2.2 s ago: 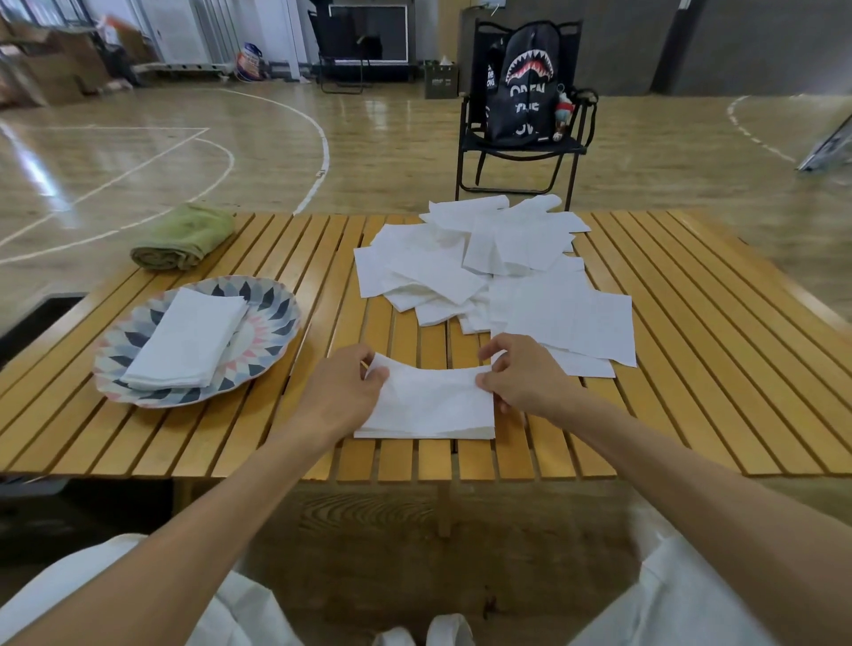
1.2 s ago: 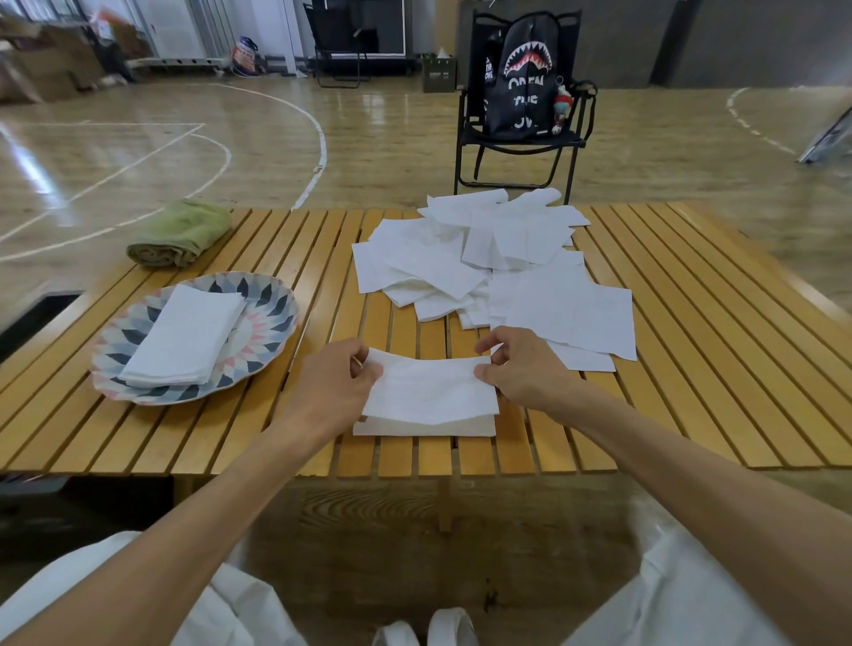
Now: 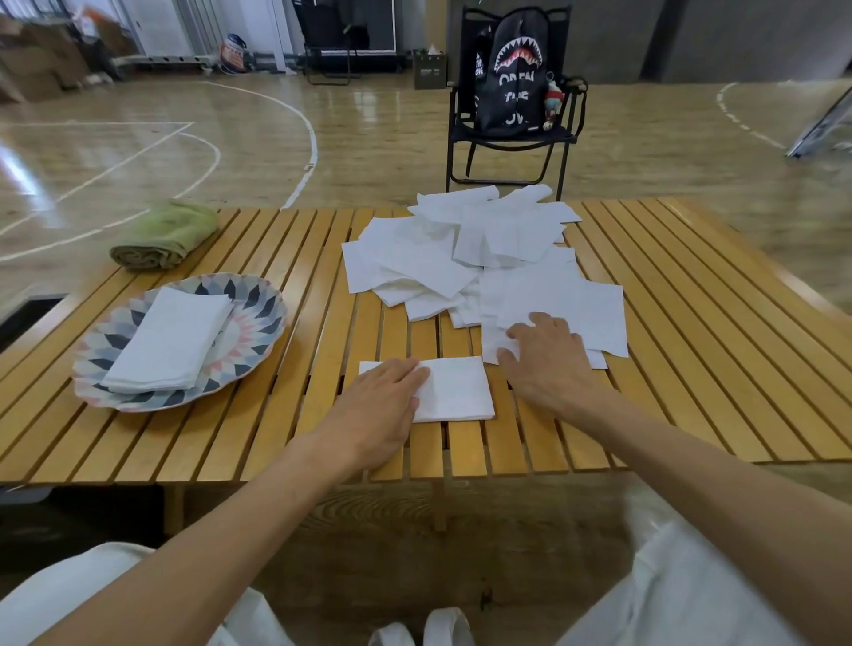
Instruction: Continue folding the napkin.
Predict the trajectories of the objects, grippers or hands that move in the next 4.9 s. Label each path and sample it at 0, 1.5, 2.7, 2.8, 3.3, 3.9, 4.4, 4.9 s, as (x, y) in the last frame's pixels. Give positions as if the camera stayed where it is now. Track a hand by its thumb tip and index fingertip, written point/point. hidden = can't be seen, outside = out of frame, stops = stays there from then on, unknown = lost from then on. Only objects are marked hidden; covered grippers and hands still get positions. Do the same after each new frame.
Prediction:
white paper napkin: (564, 310) (419, 364) (420, 325) (418, 334) (422, 371) (425, 391) (420, 378) (420, 378)
left hand: (418, 391)/(427, 357) (359, 307)/(362, 302) (367, 325)/(369, 323) (359, 317)/(371, 329) (380, 377)/(391, 356) (386, 394)/(393, 377) (414, 399)/(417, 385) (474, 329)/(478, 319)
right hand: (503, 343)/(509, 326) (472, 334)/(463, 317) (489, 309)/(474, 320) (491, 300)/(476, 327) (479, 369)/(465, 361) (471, 383)/(469, 367) (540, 329)/(536, 322) (580, 315)/(595, 321)

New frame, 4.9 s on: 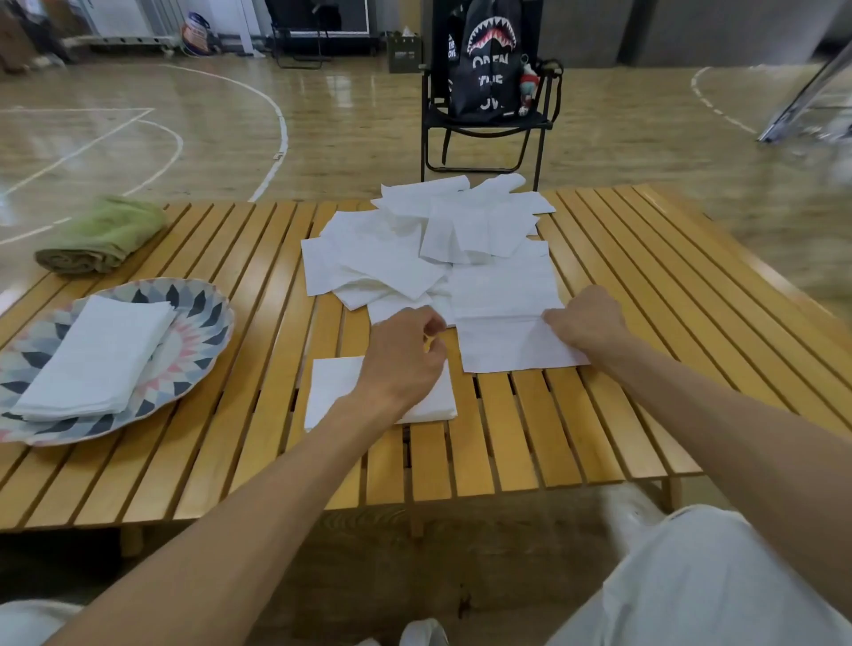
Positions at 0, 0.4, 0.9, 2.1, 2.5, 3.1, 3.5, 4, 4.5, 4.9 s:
white paper napkin: (511, 312) (515, 316) (523, 308) (395, 355) (374, 374) (376, 392) (376, 394) (382, 397) stops
left hand: (439, 335)/(444, 323) (466, 322)/(468, 316) (476, 290)/(456, 288) (344, 305)/(348, 310) (343, 341)/(321, 319) (331, 358)/(323, 325) (335, 361)/(327, 331) (390, 378)/(385, 336) (392, 341)/(393, 344) (379, 340)/(390, 314)
right hand: (553, 315)/(569, 321) (555, 304)/(558, 312) (582, 269)/(568, 278) (450, 301)/(439, 311) (427, 332)/(426, 338) (430, 353)/(437, 336) (428, 357)/(437, 334) (392, 378)/(395, 342) (416, 349)/(415, 328) (434, 331)/(426, 303)

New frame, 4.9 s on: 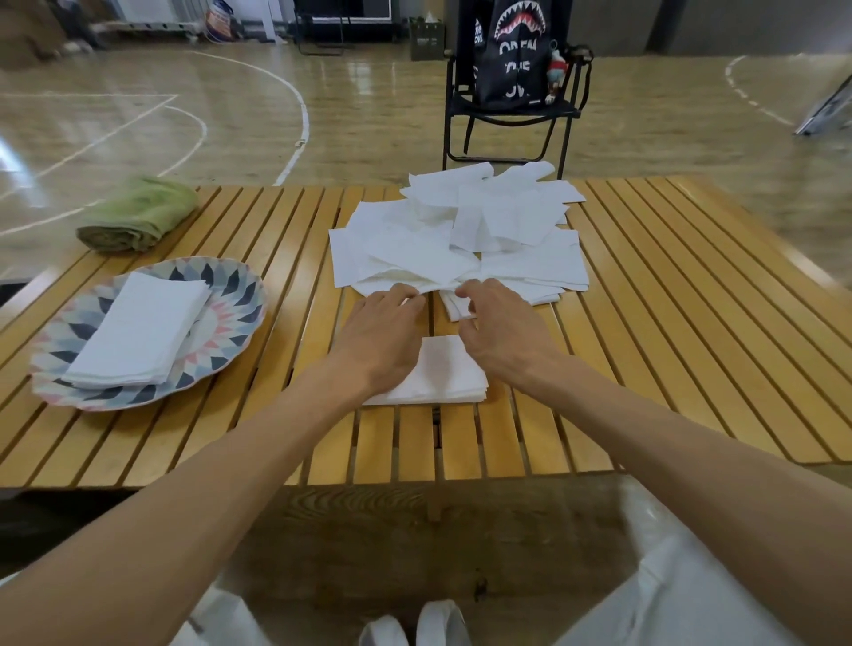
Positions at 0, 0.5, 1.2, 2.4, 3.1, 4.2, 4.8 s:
white paper napkin: (426, 282) (409, 257) (405, 353) (400, 412) stops
white paper napkin: hidden (388, 324) (388, 324) (414, 311) (404, 260) (425, 306) (414, 352)
left hand: (409, 322)/(420, 297) (372, 251)/(377, 212) (356, 352)/(354, 338) (387, 327)/(366, 322) (363, 250)/(356, 230) (325, 249)/(346, 248) (366, 332)/(366, 318)
right hand: (465, 315)/(456, 287) (432, 294)/(437, 312) (461, 335)/(469, 344) (415, 376)/(412, 367) (504, 272)/(467, 305) (473, 301)/(473, 275) (471, 344)/(474, 315)

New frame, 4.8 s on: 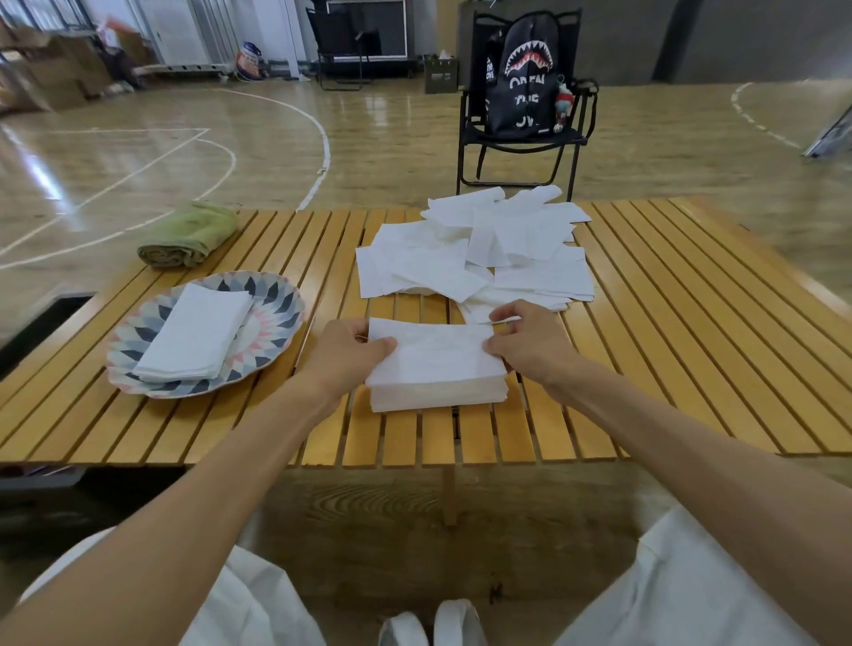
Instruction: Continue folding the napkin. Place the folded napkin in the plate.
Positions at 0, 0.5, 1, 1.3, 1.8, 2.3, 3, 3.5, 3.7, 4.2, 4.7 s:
white paper napkin: (435, 352) (439, 370) (439, 373) (441, 375) (443, 410) (398, 367) (207, 304) (189, 323) (190, 323) stops
stack of folded white napkins: (438, 397) (438, 397) (438, 397) (438, 397) (441, 413) (384, 368) (188, 307) (178, 326) (183, 327) (194, 331) (194, 331)
left hand: (394, 333)/(394, 321) (399, 348)/(384, 342) (416, 352)/(403, 307) (436, 381)/(431, 341) (451, 427)/(433, 384) (399, 360)/(390, 353) (183, 298)/(180, 276) (175, 320)/(169, 290) (171, 317)/(165, 293) (184, 319)/(178, 283) (195, 326)/(190, 297)
right hand: (486, 345)/(489, 320) (487, 350)/(489, 328) (471, 346)/(471, 318) (445, 375)/(445, 337) (438, 422)/(452, 390) (407, 350)/(415, 304) (235, 316)/(246, 305) (219, 316)/(220, 314) (225, 307)/(220, 312) (202, 321)/(216, 285) (204, 329)/(226, 296)

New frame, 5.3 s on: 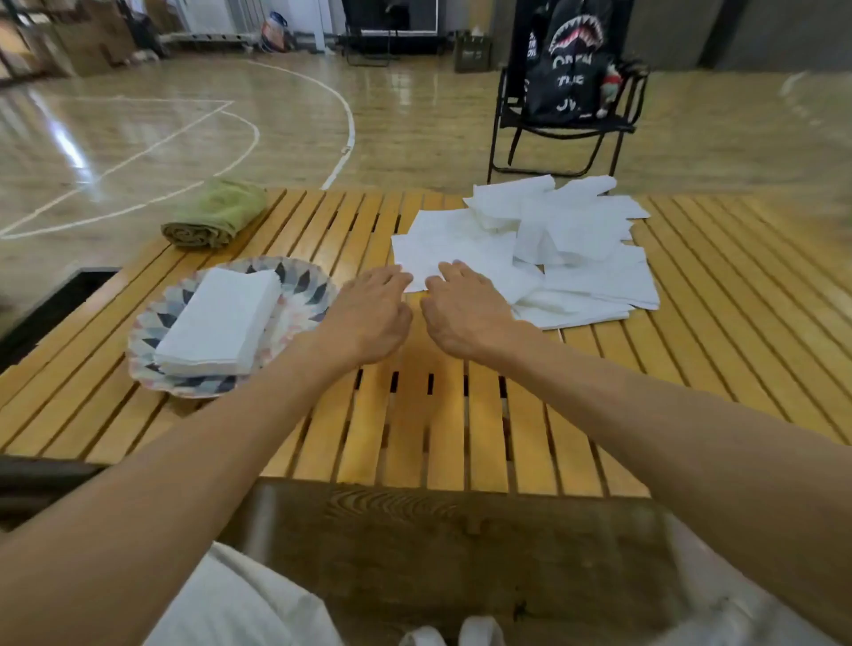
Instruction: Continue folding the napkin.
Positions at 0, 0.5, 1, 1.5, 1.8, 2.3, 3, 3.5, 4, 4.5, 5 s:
white paper napkin: (493, 268) (493, 268) (499, 299) (506, 366) (488, 410) (491, 422) stops
white paper napkin: (570, 308) (570, 308) (570, 308) (570, 308) (570, 308) (552, 309) (541, 283) (528, 266) (497, 357) (488, 363) (481, 406)
left hand: (400, 301)/(406, 272) (474, 317)/(488, 288) (487, 311)/(491, 288) (494, 329)/(495, 325) (475, 367)/(478, 368) (484, 351)/(492, 345) (522, 316)/(513, 274) (484, 253)/(482, 259) (447, 347)/(452, 350) (423, 356)/(438, 352) (410, 380)/(439, 380)
right hand: (430, 298)/(433, 283) (503, 304)/(500, 301) (523, 313)/(508, 329) (544, 336)/(521, 332) (534, 374)/(523, 369) (558, 323)/(552, 313) (564, 276)/(562, 280) (558, 263)/(583, 230) (552, 363)/(553, 364) (576, 351)/(546, 349) (550, 372)/(532, 372)

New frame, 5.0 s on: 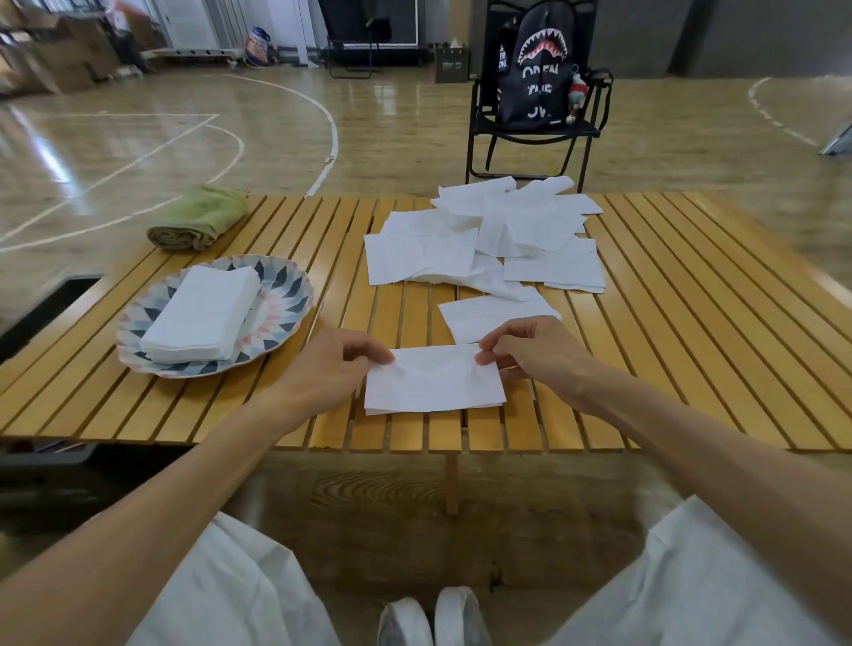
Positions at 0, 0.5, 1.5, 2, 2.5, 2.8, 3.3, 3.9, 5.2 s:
white paper napkin: (493, 314) (493, 314) (474, 303) (453, 290) (434, 367) (436, 372) (440, 377) (436, 371) (436, 371)
white paper napkin: (479, 277) (479, 277) (479, 277) (479, 277) (479, 277) (479, 277) (479, 277) (456, 271) (437, 308)
left hand: (371, 356)/(396, 355) (379, 363)/(394, 356) (447, 294)/(441, 326) (428, 277)/(430, 269) (389, 340)/(387, 347) (391, 356)/(375, 372) (416, 377)/(427, 360) (430, 293)/(441, 279) (409, 305)/(398, 280)
right hand: (496, 346)/(480, 346) (489, 345)/(474, 350) (502, 308)/(497, 311) (484, 282)/(482, 290) (473, 352)/(481, 359) (474, 350)/(480, 360) (456, 376)/(451, 357) (471, 278)/(468, 263) (510, 294)/(497, 292)

